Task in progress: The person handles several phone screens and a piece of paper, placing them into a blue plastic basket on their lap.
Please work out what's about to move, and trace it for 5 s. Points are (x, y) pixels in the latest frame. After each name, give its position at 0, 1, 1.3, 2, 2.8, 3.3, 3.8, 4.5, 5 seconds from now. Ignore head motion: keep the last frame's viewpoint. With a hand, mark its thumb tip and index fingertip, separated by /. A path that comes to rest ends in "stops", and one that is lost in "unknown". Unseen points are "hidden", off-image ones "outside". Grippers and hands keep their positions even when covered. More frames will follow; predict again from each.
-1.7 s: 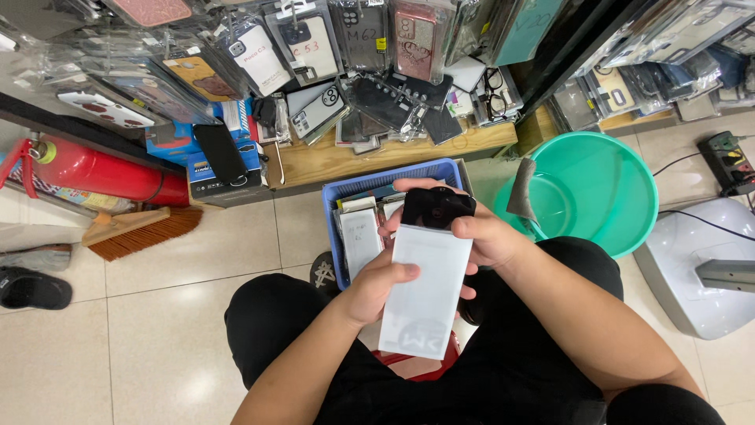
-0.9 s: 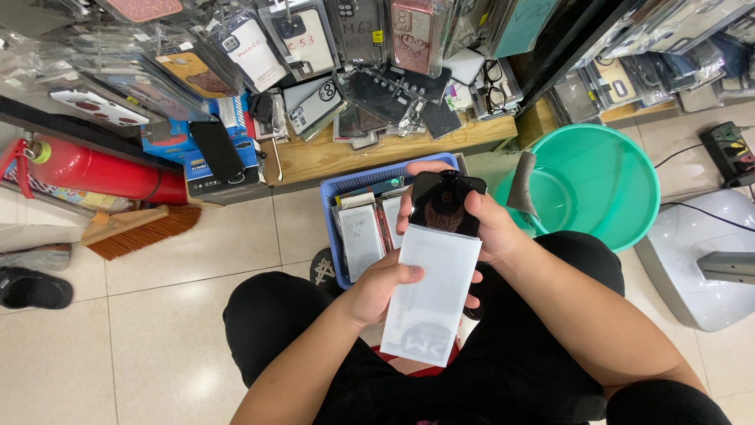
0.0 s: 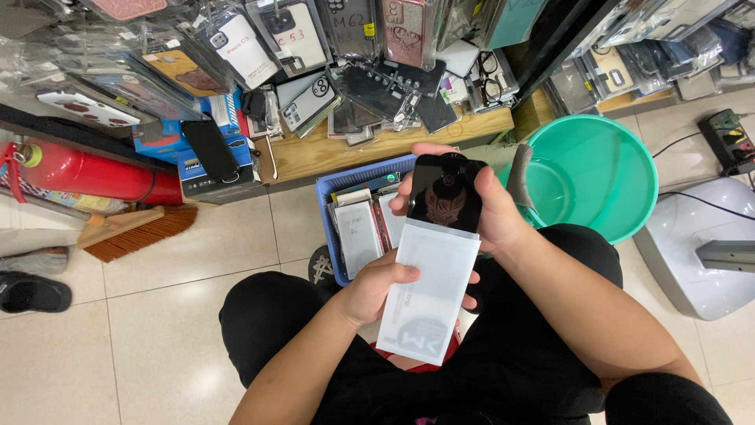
black screen protector with eagle logo: (444, 210) (403, 253) (383, 247) (337, 229) (379, 253) (335, 226) (381, 257) (343, 224) (382, 254)
white paper sleeve: (427, 293) (403, 326) (395, 320) (349, 307) (370, 331) (346, 312) (373, 335) (348, 315) (371, 325)
left hand: (422, 270)/(467, 251) (370, 216)/(431, 216) (348, 208)/(407, 201) (294, 199)/(358, 181) (343, 218)/(409, 214) (292, 202)/(352, 186) (350, 225)/(402, 206) (297, 205)/(371, 192) (355, 220)/(392, 200)
right hand: (493, 175)/(413, 149) (431, 180)/(385, 171) (411, 225)/(384, 166) (374, 354)/(330, 298) (412, 228)/(379, 173) (372, 348)/(327, 308) (403, 241)/(365, 190) (364, 344)/(321, 306) (392, 270)/(352, 219)

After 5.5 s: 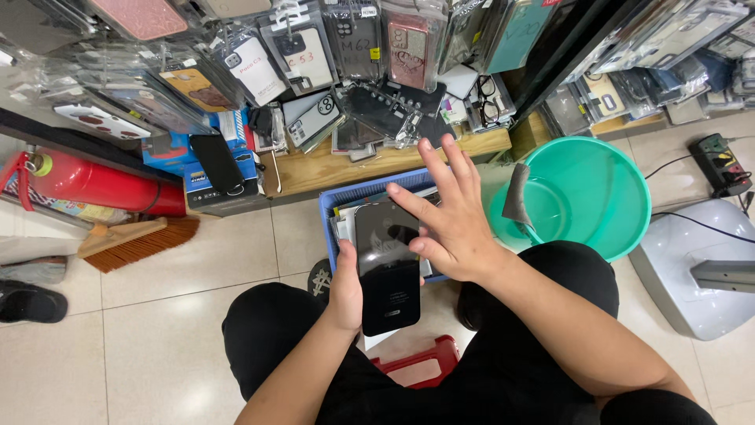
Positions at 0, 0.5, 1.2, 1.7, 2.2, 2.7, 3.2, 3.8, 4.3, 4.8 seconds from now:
black screen protector with eagle logo: (388, 267) (376, 255) (327, 235) (315, 223) (313, 231) (316, 231) (339, 233) (386, 253) (400, 250) (416, 240)
white paper sleeve: (376, 340) (374, 331) (355, 295) (348, 285) (346, 291) (343, 289) (348, 289) (372, 283) (380, 245) (372, 248)
left hand: (343, 239)/(410, 229) (334, 217)/(389, 210) (269, 198)/(331, 171) (255, 207)/(264, 172) (253, 208)/(274, 173) (255, 208)/(279, 175) (282, 204)/(302, 174) (369, 238)/(365, 185) (425, 269)/(371, 188) (383, 240)/(355, 184)
right hand: (418, 248)/(389, 189) (411, 243)/(388, 179) (396, 296)/(359, 237) (386, 341)/(347, 283) (398, 322)/(363, 269) (401, 324)/(369, 268) (396, 348)/(355, 300) (412, 299)/(370, 263) (409, 238)/(399, 176) (437, 194)/(409, 163)

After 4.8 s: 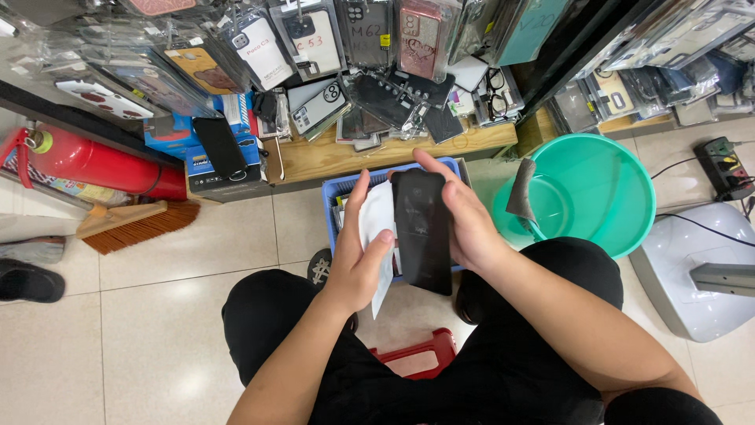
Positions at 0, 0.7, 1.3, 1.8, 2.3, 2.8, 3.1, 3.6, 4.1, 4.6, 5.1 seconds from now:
black screen protector with eagle logo: (422, 230) (455, 216) (457, 209) (460, 214) (453, 216) (445, 222) (441, 226) (447, 213) (431, 234) (455, 199) (453, 180)
white paper sleeve: (377, 236) (367, 237) (375, 233) (374, 230) (381, 234) (385, 218) (388, 224) (383, 225) (393, 231) (389, 245) (379, 229)
left hand: (389, 229)/(363, 171) (360, 211)/(366, 173) (362, 204)/(378, 213) (361, 205)/(371, 222) (375, 208)/(373, 231) (385, 213)/(381, 222) (394, 222)/(397, 219) (395, 224)/(398, 216) (397, 225)/(402, 216) (387, 218)/(393, 213) (390, 217)/(393, 212)
right hand: (446, 184)/(417, 152) (504, 164)/(438, 144) (502, 149)/(441, 136) (507, 150)/(432, 143) (505, 165)/(435, 146) (492, 182)/(447, 135) (481, 182)/(451, 136) (498, 155)/(453, 128) (455, 188)/(435, 143) (508, 145)/(472, 120) (518, 138)/(498, 124)

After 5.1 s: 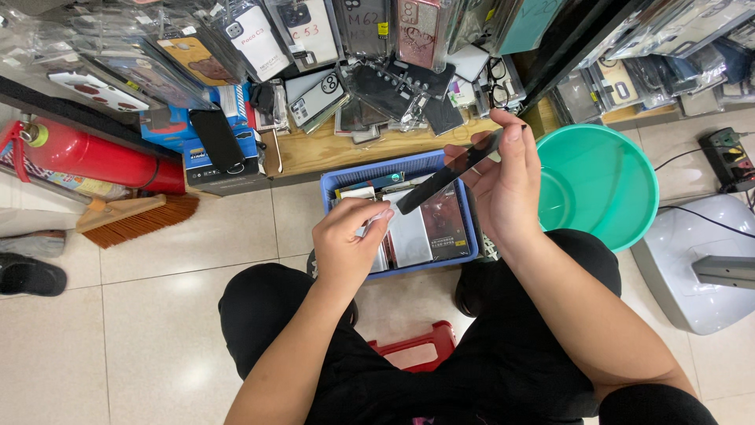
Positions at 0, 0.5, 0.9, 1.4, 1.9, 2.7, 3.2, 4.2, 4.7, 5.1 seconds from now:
black screen protector with eagle logo: (451, 172) (438, 181) (420, 192) hidden hidden hidden hidden hidden hidden hidden
white paper sleeve: (375, 222) (382, 226) (400, 214) (387, 243) (397, 236) (355, 224) (400, 229) (369, 237) (358, 236) (363, 234)
left hand: (387, 210)/(389, 205) (397, 213)/(398, 203) (402, 213)/(408, 197) (370, 196)/(380, 183) (404, 218)/(400, 211) (292, 168)/(317, 164) (388, 205)/(387, 218) (317, 179)/(316, 179) (359, 248)/(343, 245) (377, 246)/(344, 237)
right hand: (518, 129)/(497, 114) (476, 144)/(484, 121) (422, 181)/(441, 136) (394, 217)/(390, 193) (407, 206)/(405, 184) (364, 275)/(370, 284) (404, 172)/(399, 191) (381, 218)/(383, 223) (372, 225)/(378, 218) (392, 231)/(421, 211)

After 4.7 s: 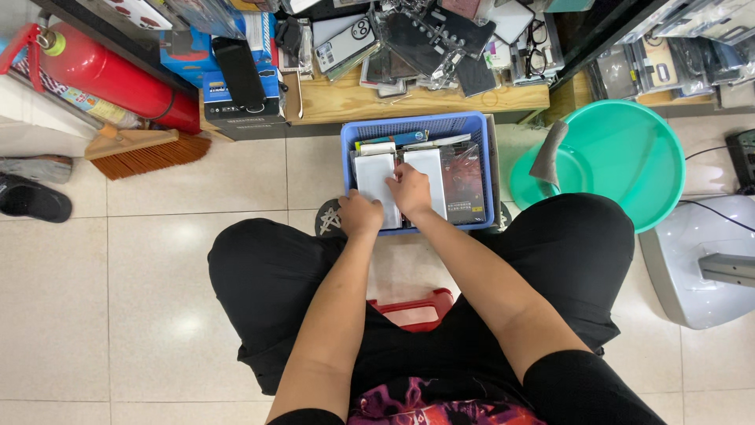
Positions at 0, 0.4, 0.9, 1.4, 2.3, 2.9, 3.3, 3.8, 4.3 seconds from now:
white paper sleeve: (426, 183) (426, 183) (427, 188) (434, 153) (435, 111) (417, 115) (503, 175) (507, 195) (512, 205)
black screen protector with eagle logo: hidden hidden hidden hidden (409, 86) (385, 76) (483, 135) (502, 141) (567, 100)
left hand: (373, 202)/(358, 198) (393, 201)/(361, 188) (388, 184)/(357, 172) (419, 114)/(425, 107) (376, 125)/(460, 138) (362, 130)/(430, 131) (427, 171)/(502, 210) (440, 189)/(508, 237) (454, 195)/(515, 237)
right hand: (389, 180)/(396, 175) (409, 188)/(441, 171) (425, 181)/(443, 175) (419, 141)/(418, 150) (413, 205)/(414, 210) (431, 195)/(424, 188) (538, 136)/(447, 103) (571, 95)/(493, 89) (692, 16)/(618, 7)

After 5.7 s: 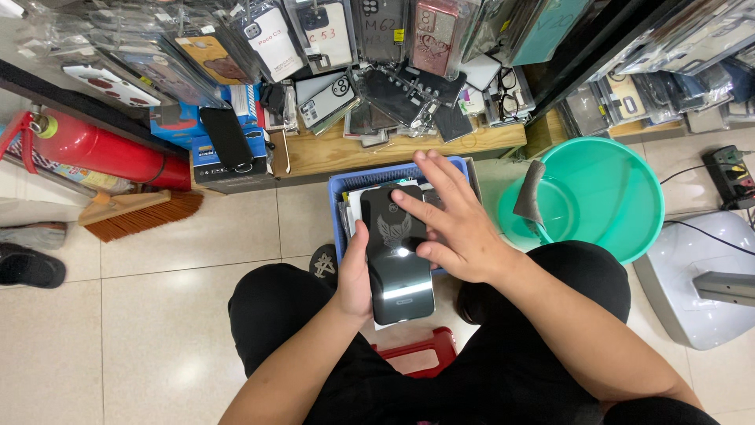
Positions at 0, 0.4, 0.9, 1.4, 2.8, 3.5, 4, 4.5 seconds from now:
white paper sleeve: (383, 326) (364, 307) (363, 309) (373, 329) (371, 308) (379, 330) (369, 322) (381, 313)
black screen protector with eagle logo: (398, 254) (366, 235) (361, 234) (397, 257) (370, 235) (406, 263) (393, 251) (385, 242)
left hand: (364, 222)/(414, 210) (320, 200)/(385, 191) (312, 194)/(384, 184) (367, 232)/(417, 219) (329, 202)/(388, 196) (372, 229)/(428, 227) (359, 226)/(411, 216) (349, 204)/(391, 191)
right hand: (418, 255)/(392, 194) (393, 331)/(355, 275) (403, 338)/(357, 293) (435, 237)/(403, 184) (391, 340)/(354, 282) (409, 272)/(380, 216) (420, 241)/(407, 173) (418, 248)/(404, 180)

